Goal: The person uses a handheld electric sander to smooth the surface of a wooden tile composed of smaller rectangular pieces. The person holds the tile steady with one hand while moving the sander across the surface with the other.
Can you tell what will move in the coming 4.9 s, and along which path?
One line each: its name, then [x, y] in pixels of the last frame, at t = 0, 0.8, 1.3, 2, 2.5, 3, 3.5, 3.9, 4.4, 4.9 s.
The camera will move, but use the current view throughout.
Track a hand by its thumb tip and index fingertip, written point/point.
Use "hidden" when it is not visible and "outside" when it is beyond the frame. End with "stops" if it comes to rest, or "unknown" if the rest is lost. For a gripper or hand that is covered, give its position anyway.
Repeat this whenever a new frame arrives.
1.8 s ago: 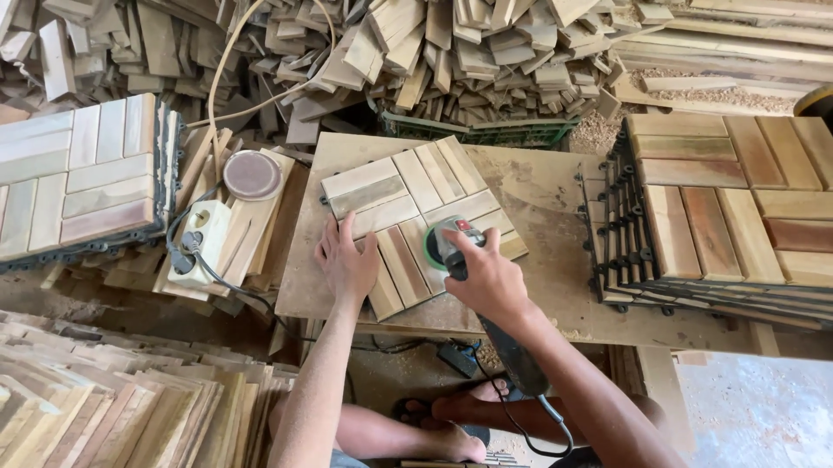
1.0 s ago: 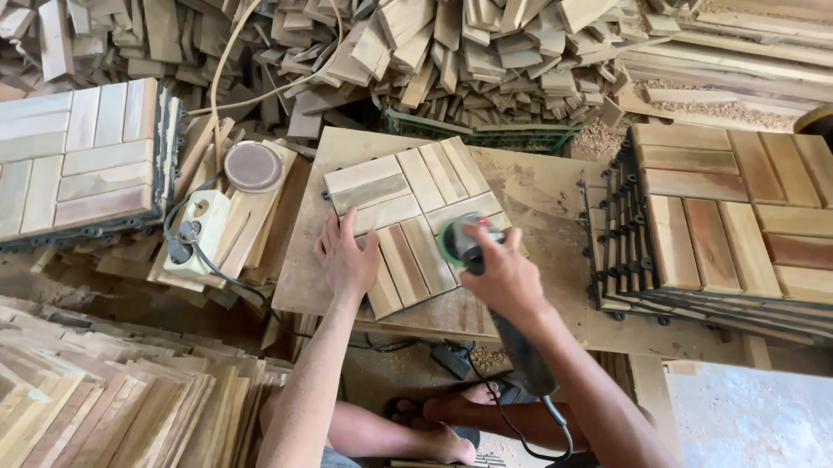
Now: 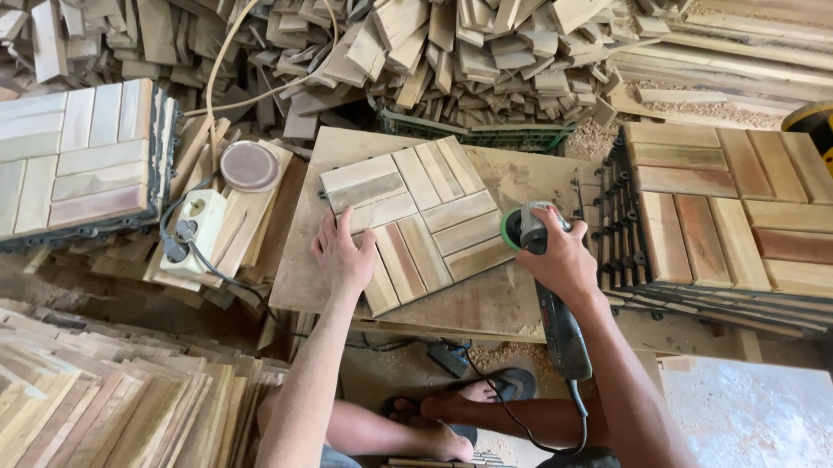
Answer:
handheld electric sander with green disc: [553, 291] [510, 328] [550, 316] [547, 309] [508, 322] [539, 306] [505, 318] [526, 297] [499, 296] [537, 276]
right hand: [520, 258]/[534, 214] [475, 304]/[474, 257] [518, 280]/[528, 237] [513, 276]/[525, 235] [473, 293]/[477, 248] [503, 273]/[514, 230] [473, 289]/[476, 244] [491, 267]/[500, 225] [464, 270]/[469, 225] [501, 247]/[514, 203]

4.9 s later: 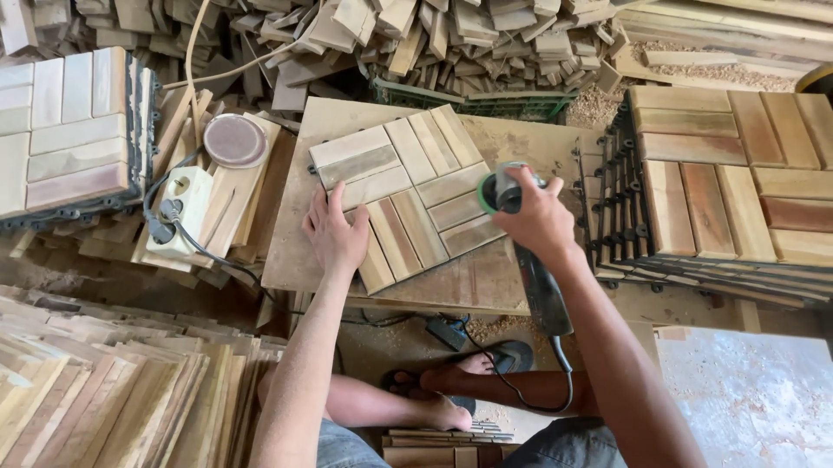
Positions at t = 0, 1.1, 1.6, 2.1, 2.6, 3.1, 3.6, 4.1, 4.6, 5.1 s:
handheld electric sander with green disc: [534, 251] [528, 238] [473, 268] [527, 233] [481, 257] [517, 220] [483, 240] [478, 228] [499, 218] [513, 214]
right hand: [497, 221]/[510, 176] [495, 207]/[507, 163] [432, 244]/[434, 193] [495, 204]/[507, 158] [442, 231]/[444, 182] [485, 192]/[497, 149] [446, 214]/[450, 170] [440, 204]/[443, 158] [467, 192]/[473, 148] [483, 185]/[492, 142]

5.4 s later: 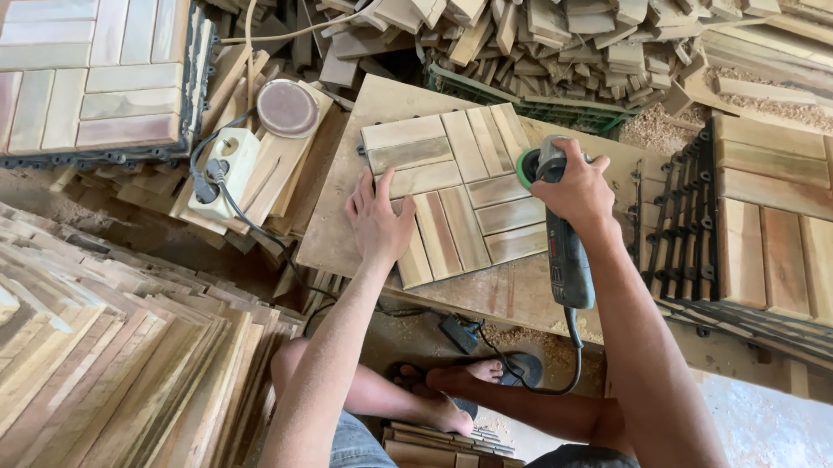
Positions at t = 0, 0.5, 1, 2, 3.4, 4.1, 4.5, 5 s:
handheld electric sander with green disc: [564, 224] [519, 238] [525, 237] [571, 223] [570, 272] [533, 255] [551, 256] [530, 252]
right hand: [540, 188]/[558, 145] [486, 208]/[500, 162] [493, 203]/[505, 158] [549, 187]/[567, 145] [541, 233]/[560, 185] [497, 222]/[509, 173] [520, 220]/[535, 172] [496, 217]/[509, 171]

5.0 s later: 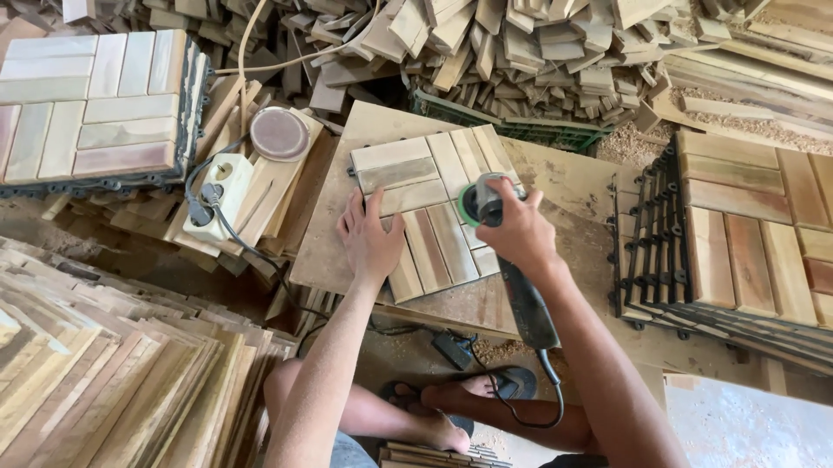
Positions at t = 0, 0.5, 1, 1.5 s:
handheld electric sander with green disc: [515, 263] [563, 249] [563, 290] [518, 294]
right hand: [482, 230]/[492, 186] [534, 218]/[553, 174] [532, 252]/[550, 207] [486, 260]/[489, 212]

